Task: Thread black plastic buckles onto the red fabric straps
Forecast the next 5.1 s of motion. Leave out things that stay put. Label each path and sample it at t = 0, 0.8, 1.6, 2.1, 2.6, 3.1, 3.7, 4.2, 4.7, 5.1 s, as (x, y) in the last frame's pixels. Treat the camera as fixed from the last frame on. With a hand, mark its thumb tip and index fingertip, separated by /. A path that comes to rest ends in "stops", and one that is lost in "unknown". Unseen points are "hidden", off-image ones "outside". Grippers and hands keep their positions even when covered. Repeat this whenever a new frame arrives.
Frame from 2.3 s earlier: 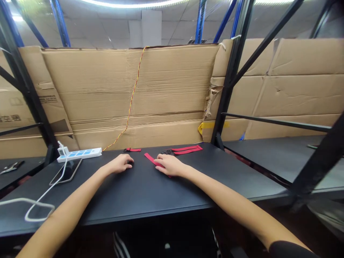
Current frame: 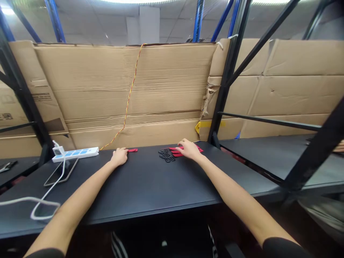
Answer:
red fabric strap: (132, 150) (139, 164) (143, 166) (142, 167) (146, 168) (160, 175) (195, 174) (190, 165) (187, 157) (188, 156)
black plastic loop buckle: hidden hidden hidden (131, 163) (125, 160) (127, 160) (170, 170) (178, 166) (177, 163) hidden
left hand: (128, 153)/(131, 152) (141, 166)/(144, 161) (146, 171)/(148, 166) (134, 168)/(136, 163) (126, 164)/(128, 159) (128, 165)/(130, 160) (171, 174)/(173, 172) (178, 168)/(179, 169) (177, 165)/(179, 166) (160, 169)/(161, 168)
right hand: (177, 148)/(179, 147) (146, 170)/(145, 167) (149, 168)/(149, 168) (159, 172)/(157, 173) (151, 176)/(154, 171) (166, 176)/(159, 178) (184, 169)/(190, 165) (188, 164)/(195, 160) (186, 156)/(193, 157) (186, 153)/(191, 154)

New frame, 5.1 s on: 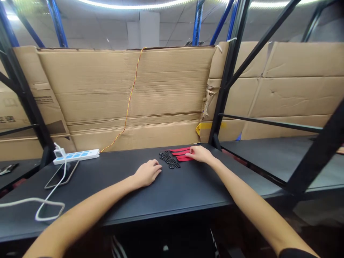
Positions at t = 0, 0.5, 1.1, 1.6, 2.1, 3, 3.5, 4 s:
red fabric strap: (189, 158) (187, 173) (141, 176) (131, 178) (129, 178) (129, 175) (132, 175) (130, 177)
black plastic slider buckle: hidden hidden hidden hidden (169, 166) (153, 165) (152, 170) (152, 168)
left hand: (161, 172)/(162, 170) (148, 167)/(148, 164) (146, 174)/(152, 173) (150, 176)/(152, 173) (147, 176)/(153, 174) (150, 170)/(150, 172) stops
right hand: (186, 155)/(192, 156) (184, 175)/(191, 172) (173, 167)/(175, 165) (178, 170)/(180, 165) (173, 168)/(172, 163) (156, 165)/(154, 163) (154, 171)/(153, 170) (151, 171)/(152, 172)

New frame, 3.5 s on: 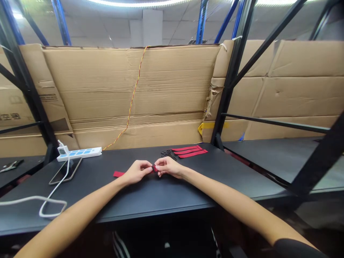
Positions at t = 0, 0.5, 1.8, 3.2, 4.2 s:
red fabric strap: (134, 173) (132, 175) (152, 161) (148, 165) (159, 177)
left hand: (154, 169)/(154, 170) (154, 169)/(154, 169) (154, 166)/(151, 169) (154, 169)/(154, 160) (154, 173)/(155, 170)

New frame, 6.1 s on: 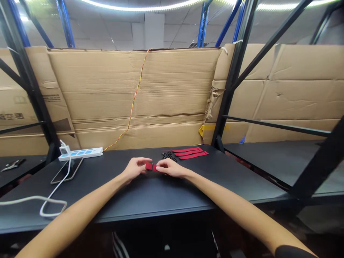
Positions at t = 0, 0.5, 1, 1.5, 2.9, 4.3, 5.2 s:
red fabric strap: (194, 156) (194, 156) (194, 156) (194, 156) (194, 156) (171, 169) (134, 175)
red fabric strap: (153, 167) (150, 172) (153, 168) (155, 166) (154, 167) (134, 159) (134, 159)
black plastic loop buckle: (151, 167) (146, 173) hidden hidden hidden (124, 162) (124, 162)
black plastic slider buckle: hidden (161, 172) (157, 166) (157, 163) (155, 166) hidden (130, 159)
left hand: (151, 167)/(153, 162) (136, 156)/(137, 157) (152, 165)/(152, 163) (155, 166)/(154, 165) (154, 167)/(151, 165) (148, 169)/(150, 163) (151, 175)/(150, 172)
right hand: (156, 170)/(160, 174) (160, 178)/(159, 171) (156, 174)/(155, 167) (156, 171)/(155, 164) (157, 167)/(153, 167) (170, 157)/(167, 159) (171, 169)/(170, 165)

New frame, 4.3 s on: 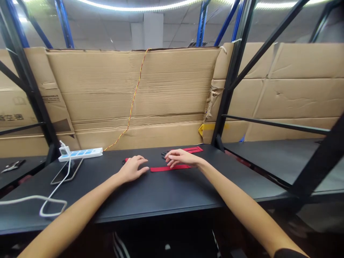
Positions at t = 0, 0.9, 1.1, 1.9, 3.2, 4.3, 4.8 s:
red fabric strap: (171, 168) (134, 175) (133, 175) (138, 174) (151, 161) (149, 165) (157, 168)
black plastic slider buckle: hidden (169, 166) (161, 168) (157, 169) (154, 165) (153, 164) (163, 164)
left hand: (148, 168)/(150, 162) (151, 174)/(151, 172) (149, 174)/(150, 171) (153, 171)/(151, 175) (154, 167)/(154, 169) (155, 170)/(154, 161) (152, 169)/(154, 168)
right hand: (170, 157)/(167, 159) (172, 169)/(170, 165) (164, 172)/(159, 168) (160, 170)/(158, 167) (156, 167)/(154, 167) (158, 166)/(157, 162) (167, 161)/(165, 161)

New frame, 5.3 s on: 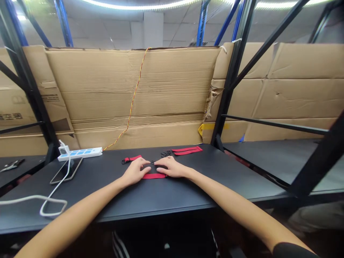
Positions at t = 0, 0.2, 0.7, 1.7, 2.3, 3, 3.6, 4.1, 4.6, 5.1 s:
red fabric strap: (154, 176) (154, 177) (153, 178) (157, 166) (155, 172) (151, 170) (157, 168) (159, 169) (158, 168) (153, 166)
black plastic loop buckle: hidden (150, 169) (147, 171) (149, 169) (154, 172) (143, 173) hidden hidden hidden hidden
left hand: (151, 169)/(152, 165) (150, 171)/(153, 170) (146, 170)/(150, 172) (151, 167)/(152, 165) (151, 172)/(155, 170) (148, 163)/(148, 163) (154, 169)/(154, 170) (156, 169)/(157, 170) (155, 169)/(155, 171) (155, 165)/(152, 165)
right hand: (159, 171)/(154, 167) (158, 176)/(151, 177) (155, 180)/(153, 176) (157, 166)/(160, 170) (156, 172)/(157, 176) (160, 173)/(158, 166) (154, 173)/(152, 168) (156, 174)/(153, 170) (154, 174)/(153, 169) (157, 165)/(155, 163)

